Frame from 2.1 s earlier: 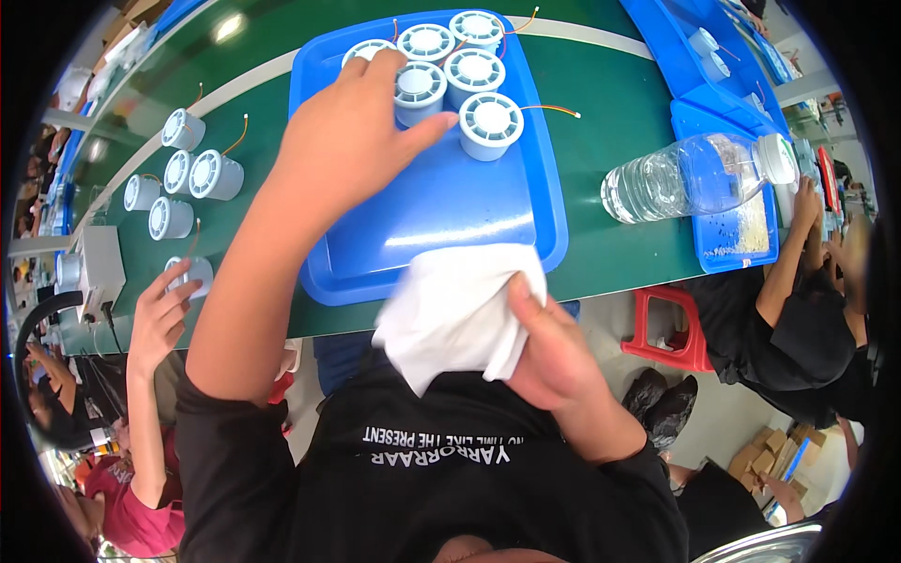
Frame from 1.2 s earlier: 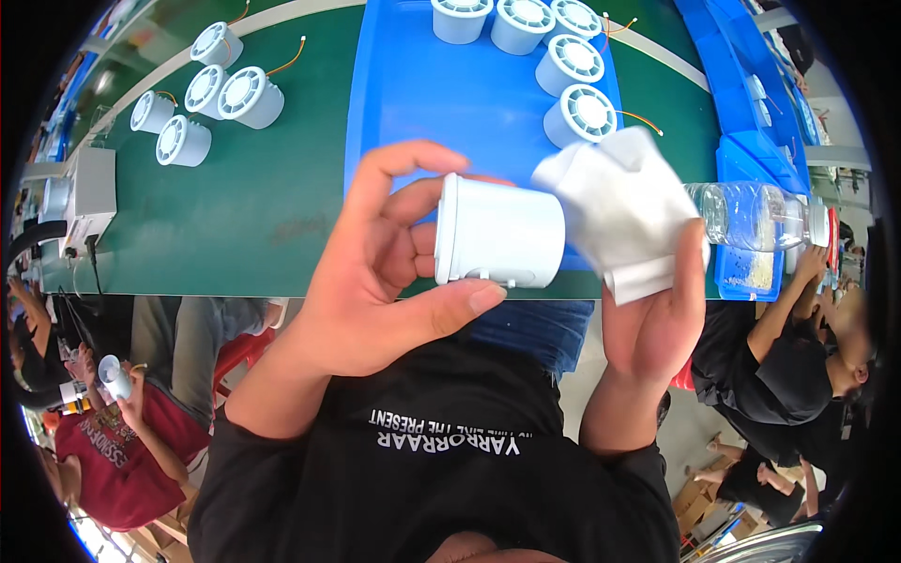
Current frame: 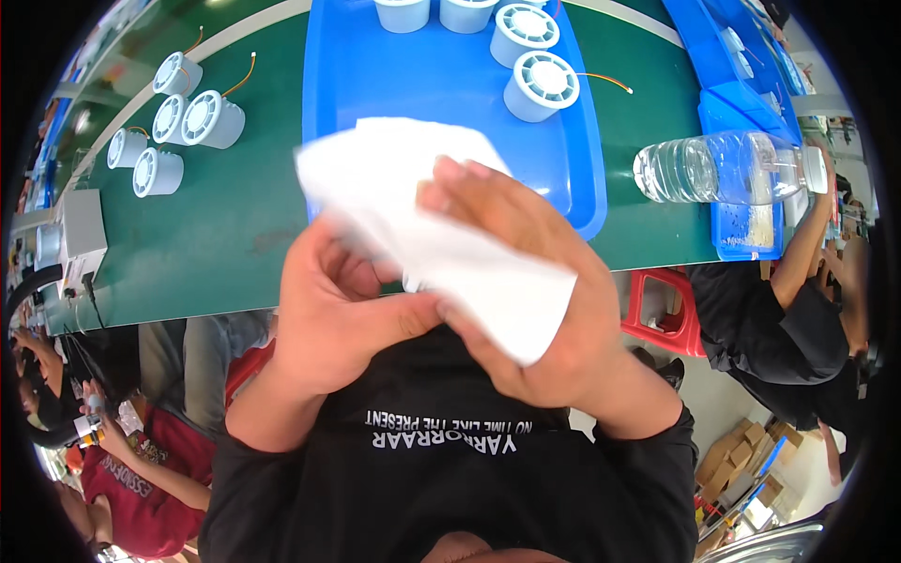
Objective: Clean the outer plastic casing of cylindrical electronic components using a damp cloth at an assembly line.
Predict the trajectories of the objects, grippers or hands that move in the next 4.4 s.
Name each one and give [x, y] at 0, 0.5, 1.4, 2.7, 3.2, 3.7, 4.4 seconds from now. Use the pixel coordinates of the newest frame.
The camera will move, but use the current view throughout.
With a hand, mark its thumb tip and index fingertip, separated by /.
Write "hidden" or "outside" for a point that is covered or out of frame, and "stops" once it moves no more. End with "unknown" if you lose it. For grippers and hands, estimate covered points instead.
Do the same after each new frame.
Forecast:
white cleaning cloth: [422, 225] [483, 228] [508, 164] [567, 250] [559, 263] [587, 257] [585, 193]
pale blue cylindrical component with wire: [415, 279] [440, 250] [476, 248] [489, 259] [493, 256] [514, 251] [480, 242]
left hand: [450, 317]/[418, 192] [465, 285]/[445, 183] [467, 283]/[449, 187] [456, 320]/[472, 232] [460, 320]/[471, 204] [463, 317]/[460, 175] [449, 306]/[432, 186]
right hand: [463, 284]/[444, 215] [466, 265]/[488, 205] [496, 214]/[475, 169] [555, 292]/[537, 255] [552, 278]/[534, 242] [551, 286]/[550, 252] [591, 227]/[579, 202]

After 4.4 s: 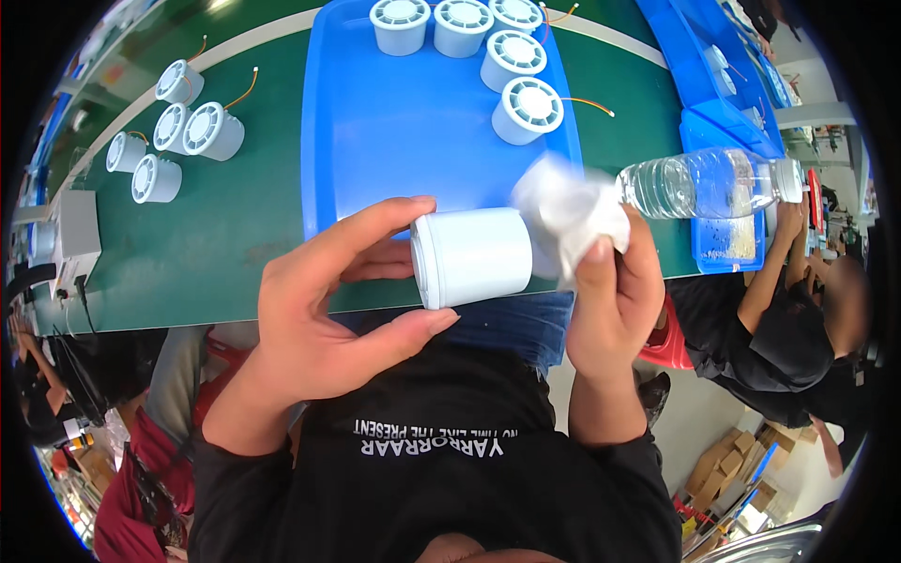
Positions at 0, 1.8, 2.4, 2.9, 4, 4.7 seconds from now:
white cleaning cloth: [570, 211] [450, 240] [532, 225] [530, 254] [527, 268] [502, 261]
pale blue cylindrical component with wire: [472, 256] [410, 275] [369, 254] [202, 237] [156, 272] [156, 272]
pale blue cylindrical component with wire: [400, 25] [400, 25] [400, 25] [400, 25] [420, 119] [436, 211]
left hand: [441, 316]/[428, 203] [422, 314]/[398, 197] [356, 290]/[294, 211] [197, 273]/[181, 211] [404, 157]/[437, 85] [445, 260]/[440, 163]
right hand: [575, 242]/[564, 219] [500, 301]/[490, 228] [590, 214]/[539, 179] [576, 226]/[511, 201] [554, 240]/[506, 235] [463, 281]/[485, 248]

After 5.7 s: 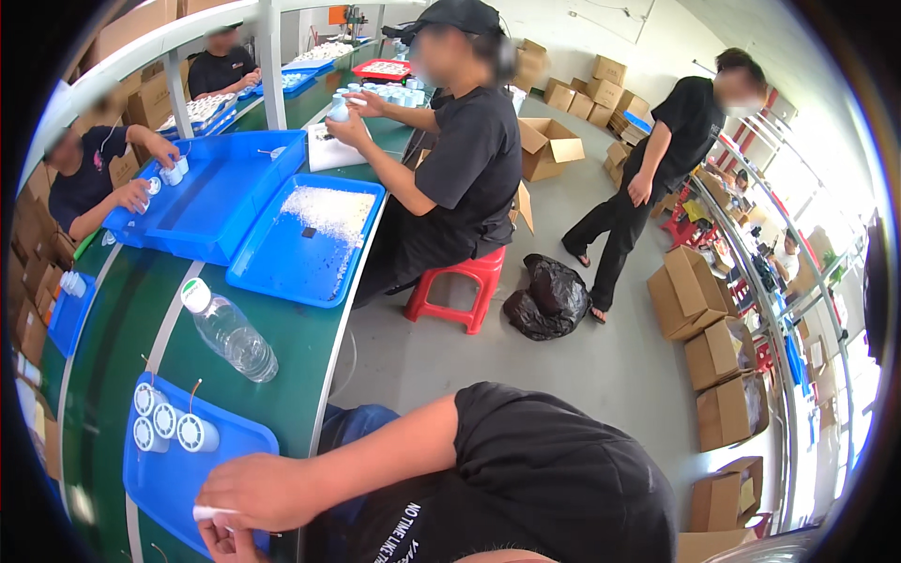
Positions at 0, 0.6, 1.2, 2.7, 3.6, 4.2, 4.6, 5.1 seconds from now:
white cleaning cloth: [211, 512] [249, 442] [233, 515] [195, 524] [257, 491] [263, 552] outside outside
pale blue cylindrical component with wire: [225, 525] [243, 491] [250, 524] [226, 540] [236, 528] outside outside outside
left hand: [227, 518]/[213, 505] [254, 510]/[216, 489] [267, 520]/[227, 504] [238, 539]/[203, 524] [265, 533]/[210, 519] outside outside outside
right hand: [237, 528]/[208, 507] [252, 401]/[241, 429] [251, 520]/[226, 497] [216, 529]/[218, 518] [242, 442]/[233, 473] [242, 553]/[243, 548] outside outside

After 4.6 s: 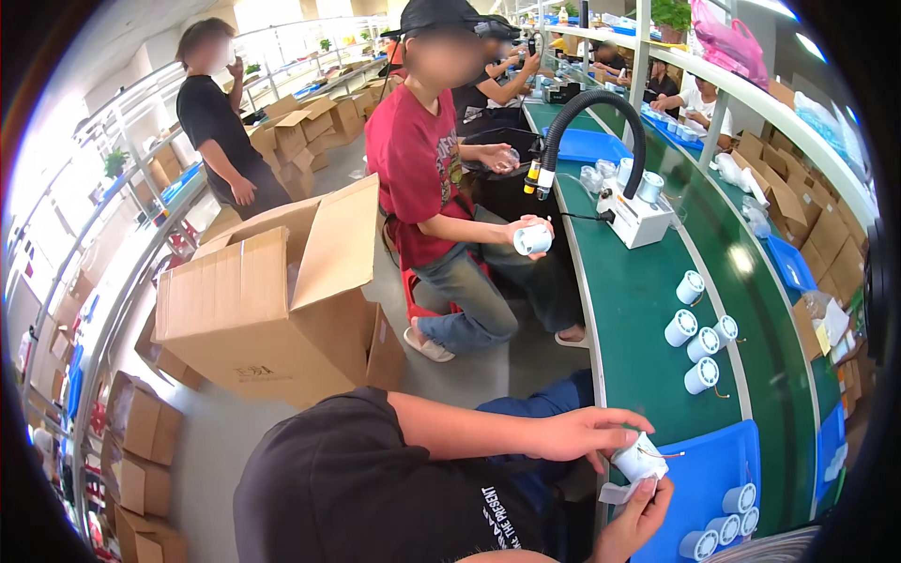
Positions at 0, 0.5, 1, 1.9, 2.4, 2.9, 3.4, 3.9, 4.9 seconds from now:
white cleaning cloth: [622, 491] [640, 467] [647, 470] [659, 467] [700, 485] [679, 514] [663, 511] [656, 530] [677, 543]
pale blue cylindrical component with wire: [639, 459] [632, 452] [621, 431] [615, 390] [680, 450] [674, 470] [665, 474] [662, 503] [666, 503]
left hand: [632, 438]/[651, 431] [633, 440]/[645, 433] [616, 404]/[629, 416] [613, 363]/[635, 370] [662, 458]/[697, 427] [647, 483]/[688, 439] [647, 486]/[684, 445] [636, 508]/[684, 481] [652, 497]/[673, 478]
right hand: [652, 483]/[647, 473] [647, 476]/[645, 470] [684, 467]/[672, 441] [688, 472]/[682, 453] [680, 499]/[694, 474] [706, 516]/[695, 497] [681, 529]/[667, 494] [663, 529]/[654, 518] [673, 545]/[676, 536]

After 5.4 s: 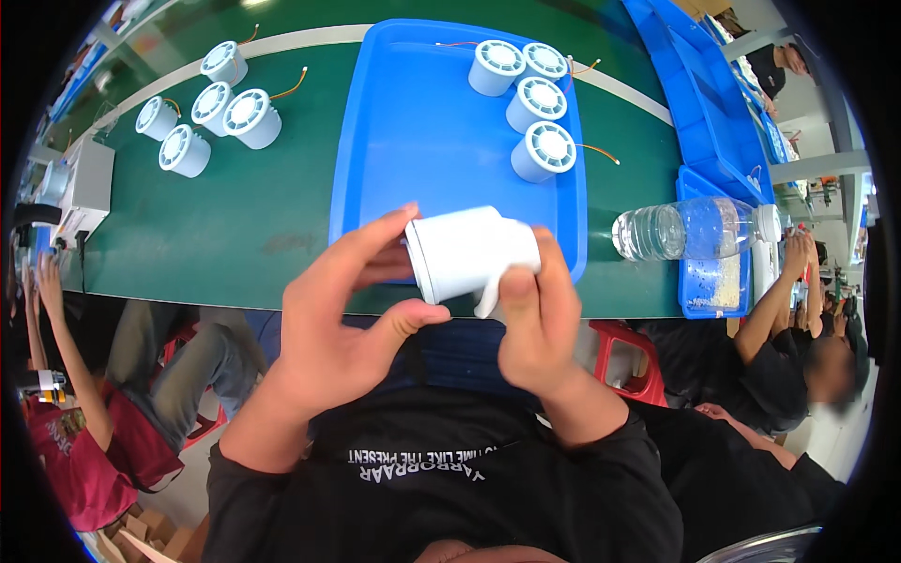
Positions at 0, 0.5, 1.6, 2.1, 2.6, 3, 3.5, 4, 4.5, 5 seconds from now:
white cleaning cloth: [512, 258] [539, 267] [584, 216] [558, 232] [463, 194] [525, 238] [443, 320] [555, 292] [528, 235] [435, 210]
pale blue cylindrical component with wire: [456, 253] [482, 254] [466, 202] [480, 227] [455, 260] [213, 199] [221, 191] stops
pale blue cylindrical component with wire: [543, 151] [543, 151] [543, 151] [543, 151] [543, 151] [543, 151] [543, 151] [512, 185] [431, 242] [414, 277]
left hand: [437, 304]/[423, 219] [442, 304]/[438, 200] [450, 261]/[419, 169] [437, 269]/[446, 184] [402, 275]/[387, 196] [210, 222]/[196, 172] [470, 164]/[468, 94] [491, 222]/[495, 133] [423, 293]/[396, 194] [421, 322]/[388, 231]
right hand: [502, 275]/[489, 258] [526, 272]/[509, 251] [584, 238]/[550, 185] [621, 213]/[567, 180] [530, 266]/[485, 208] [576, 218]/[533, 189] [466, 314]/[402, 309] [588, 271]/[551, 242] [587, 223]/[528, 188] [426, 287]/[417, 237]

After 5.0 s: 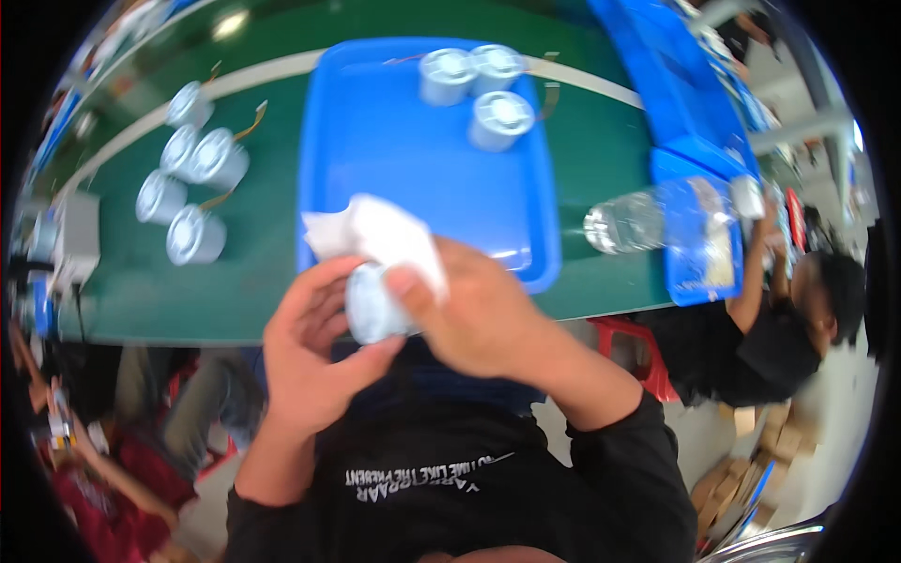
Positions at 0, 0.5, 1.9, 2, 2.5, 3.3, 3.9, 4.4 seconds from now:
white cleaning cloth: [387, 236] [406, 234] [468, 241] [444, 279] [453, 274] [450, 285] [456, 270] [497, 246]
pale blue cylindrical component with wire: [380, 303] [374, 279] [383, 292] [386, 294] [392, 295] [404, 280] [407, 275] [287, 273]
left hand: [390, 346]/[349, 261] [388, 315]/[348, 227] [375, 331]/[332, 279] [374, 329]/[340, 287] [382, 359]/[354, 260] [387, 332]/[371, 244] [389, 337]/[367, 234] [284, 328]/[233, 249]
right hand: [386, 314]/[376, 264] [397, 240]/[384, 245] [487, 216]/[475, 213] [485, 245]/[431, 239] [434, 315]/[428, 293] [451, 262]/[433, 267] [453, 266]/[437, 264] [603, 219]/[499, 182]

